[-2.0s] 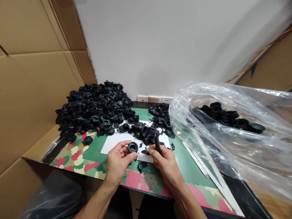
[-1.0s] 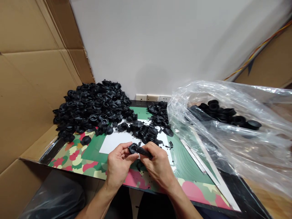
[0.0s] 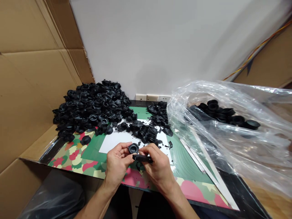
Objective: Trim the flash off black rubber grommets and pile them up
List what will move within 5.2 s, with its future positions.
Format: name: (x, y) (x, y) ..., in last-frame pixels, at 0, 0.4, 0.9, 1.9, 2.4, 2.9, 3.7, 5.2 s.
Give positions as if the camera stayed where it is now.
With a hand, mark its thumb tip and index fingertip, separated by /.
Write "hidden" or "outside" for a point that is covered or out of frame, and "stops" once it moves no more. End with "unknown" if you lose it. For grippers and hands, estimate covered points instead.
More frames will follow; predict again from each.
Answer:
black pen-shaped trimming tool: (142, 158) (150, 150) (170, 141) (161, 154) (157, 163) (164, 161) (164, 159) (146, 145)
left hand: (138, 156)/(133, 144) (139, 157)/(134, 145) (137, 155)/(133, 142) (138, 157)/(134, 144) (141, 158)/(134, 145) (142, 160)/(137, 146) stops
right hand: (144, 153)/(139, 155) (151, 149)/(149, 151) (159, 142)/(156, 145) (144, 152)/(143, 150) (142, 157)/(138, 155) (146, 153)/(144, 154) (146, 154)/(145, 153) (141, 148)/(141, 151)

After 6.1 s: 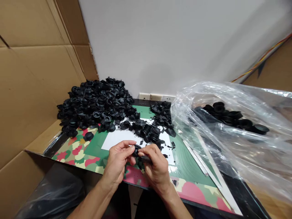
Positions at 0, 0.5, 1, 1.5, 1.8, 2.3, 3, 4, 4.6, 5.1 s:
black pen-shaped trimming tool: (146, 159) (148, 151) (142, 151) (153, 146) (148, 148) (146, 150) (157, 145) (162, 147) (161, 147) (141, 158)
left hand: (136, 146)/(136, 143) (139, 149)/(135, 144) (138, 150)/(136, 143) (138, 145)/(133, 141) (137, 146)/(131, 142) (139, 149)/(134, 144) (145, 156)/(141, 142) (144, 157)/(140, 145) (141, 152)/(137, 147) (140, 152)/(140, 152)
right hand: (144, 153)/(138, 154) (144, 151)/(146, 161) (145, 153)/(143, 155) (145, 151)/(144, 155) (143, 150)/(144, 157) (146, 151)/(145, 154) (145, 146)/(143, 146) (144, 152)/(146, 147) (142, 151)/(145, 148) (142, 151)/(138, 154)

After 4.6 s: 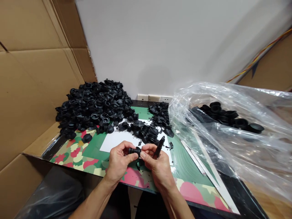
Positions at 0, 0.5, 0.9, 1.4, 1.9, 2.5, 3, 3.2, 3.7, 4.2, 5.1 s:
black rubber grommet: (135, 152) (132, 154) (137, 159) (134, 154) (133, 151) (134, 151) stops
black pen-shaped trimming tool: (159, 148) (139, 159) (180, 128) (184, 148) (169, 150) (173, 157) (169, 157) (168, 160) (164, 151) (160, 165) (169, 152)
left hand: (139, 153)/(135, 149) (138, 153)/(138, 154) (141, 162)/(139, 159) (138, 157)/(135, 151) (137, 154)/(136, 148) (138, 154)/(136, 148) (138, 155)/(137, 148) (137, 154)/(136, 148) (137, 155)/(137, 149) stops
right hand: (140, 152)/(143, 149) (140, 152)/(136, 155) (168, 129)/(168, 135) (172, 142)/(156, 149) (150, 149)/(146, 150) (149, 149)/(148, 146) (151, 149)/(148, 149) (147, 154)/(144, 147) (144, 149)/(144, 149) (145, 151)/(142, 152) (151, 151)/(150, 150)

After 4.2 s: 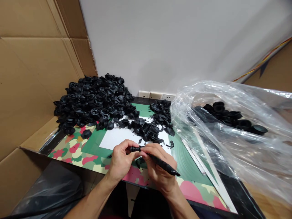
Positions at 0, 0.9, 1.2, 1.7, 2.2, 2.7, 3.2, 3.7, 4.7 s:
black pen-shaped trimming tool: (162, 164) (171, 151) (167, 152) (161, 146) (167, 150) (166, 152) (181, 153) (166, 154) (167, 150)
right hand: (147, 149)/(143, 150) (152, 150)/(151, 148) (147, 150)/(146, 149) (144, 150)/(142, 155) (148, 149)/(146, 148) (146, 151)/(144, 152) (159, 148)/(158, 148) (146, 152)/(145, 152) (154, 148)/(149, 152)

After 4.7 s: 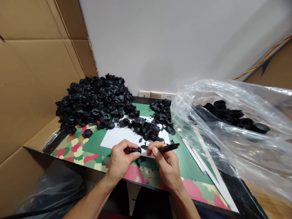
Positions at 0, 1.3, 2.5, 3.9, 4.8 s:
black pen-shaped trimming tool: (166, 148) (167, 148) (156, 144) (174, 145) (164, 144)
left hand: (139, 153)/(139, 149) (138, 152)/(137, 146) (144, 153)/(142, 142) (136, 148)/(135, 146) (137, 148)/(138, 149)
right hand: (154, 147)/(149, 151) (157, 142)/(156, 150) (141, 145)/(144, 152) (156, 144)/(155, 147) (145, 145)/(144, 146)

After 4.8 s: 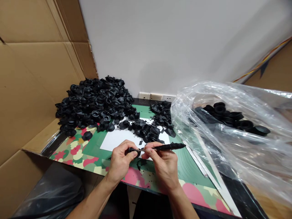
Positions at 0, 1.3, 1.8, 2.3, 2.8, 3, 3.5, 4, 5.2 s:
black pen-shaped trimming tool: (166, 147) (168, 153) (176, 158) (166, 153) (162, 166) (177, 162) (165, 154) (161, 149) (164, 154)
left hand: (138, 151)/(138, 152) (140, 155)/(139, 150) (139, 156)/(140, 152) (139, 156)/(140, 151) (143, 158)/(140, 153) (140, 158)/(141, 153) (142, 156)/(141, 153) (140, 155)/(141, 154) (139, 154)/(141, 154)
right hand: (146, 148)/(145, 150) (148, 151)/(148, 151) (155, 147)/(153, 148) (147, 153)/(147, 152) (143, 158)/(140, 157) (153, 150)/(152, 150) (146, 153)/(145, 153) (143, 153)/(142, 158) (145, 153)/(143, 154)

